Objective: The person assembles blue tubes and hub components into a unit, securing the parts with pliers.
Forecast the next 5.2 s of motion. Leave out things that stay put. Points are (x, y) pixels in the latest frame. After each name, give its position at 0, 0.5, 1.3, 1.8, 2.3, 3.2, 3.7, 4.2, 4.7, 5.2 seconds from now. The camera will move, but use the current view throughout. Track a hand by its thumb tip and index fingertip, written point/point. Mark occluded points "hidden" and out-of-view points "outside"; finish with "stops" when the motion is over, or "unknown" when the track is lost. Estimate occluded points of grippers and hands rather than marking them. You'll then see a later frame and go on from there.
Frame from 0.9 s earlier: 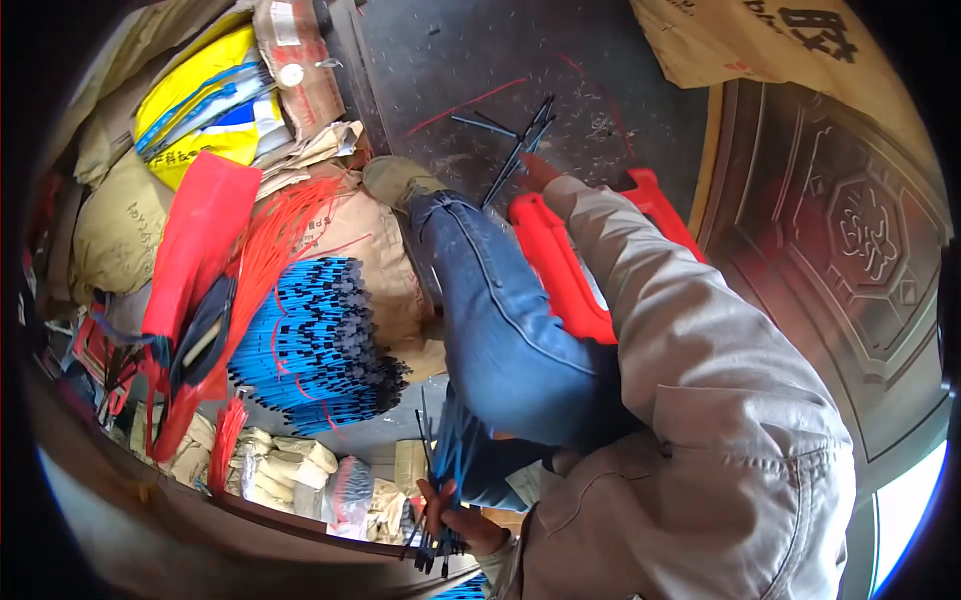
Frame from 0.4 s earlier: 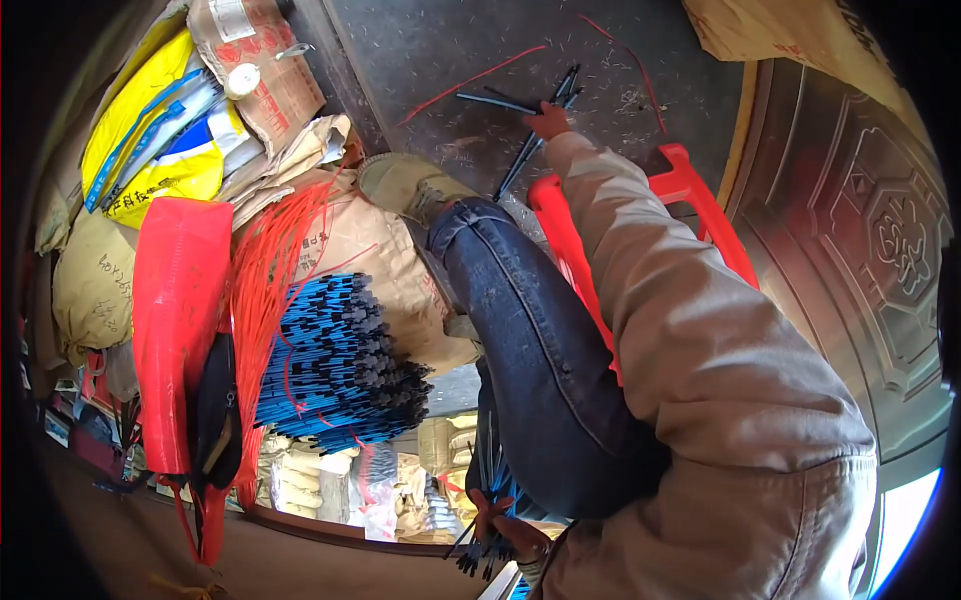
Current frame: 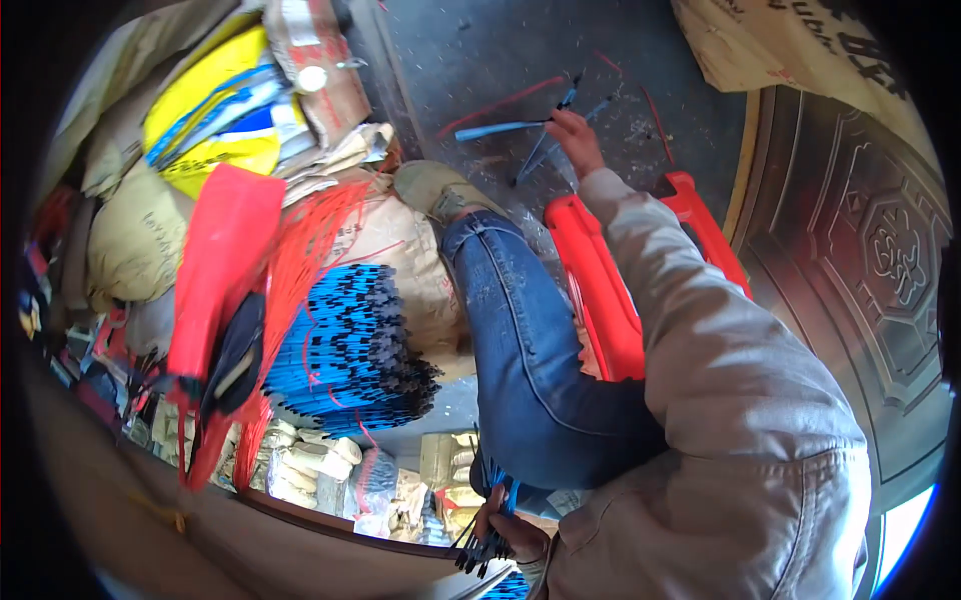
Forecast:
bundle of blue ribs with black tips: (493, 514) (546, 544) outside outside outside outside outside outside outside (526, 591)
blue folding rib with black joints: (547, 126) (564, 209) outside outside outside hidden hidden hidden hidden hidden
left hand: (493, 518)/(482, 504) (548, 558)/(535, 543) outside outside outside outside outside outside outside outside/(487, 594)
right hand: (543, 129)/(547, 119) (811, 326)/(795, 290) outside outside outside (177, 594)/(166, 586) outside outside outside outside

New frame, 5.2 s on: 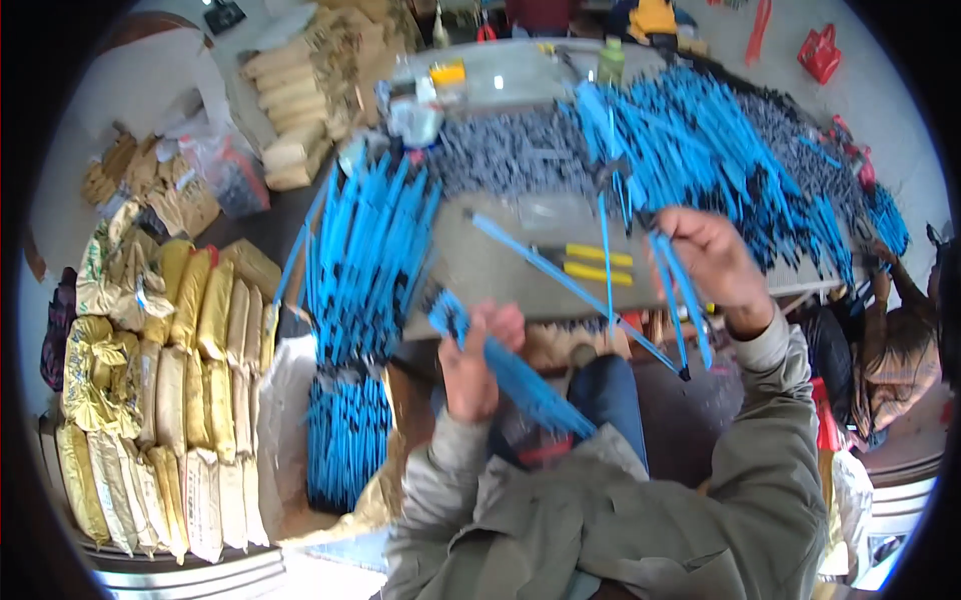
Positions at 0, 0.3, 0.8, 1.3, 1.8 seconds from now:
bundle of blue ribs with black tips: (503, 367) (541, 361) (493, 395) (509, 383) (515, 368)
blue folding rib with black joints: (664, 277) (567, 333) hidden hidden hidden
blue folding rib with black joints: hidden hidden hidden (605, 44) (682, 204)
left hand: (479, 318)/(493, 310) (518, 319)/(522, 301) (479, 388)/(471, 364) (504, 377)/(510, 355) (496, 326)/(504, 314)
right hand: (664, 235)/(657, 246) (595, 355)/(589, 360) (668, 158)/(663, 152) (638, 73)/(645, 75) (682, 219)/(662, 228)

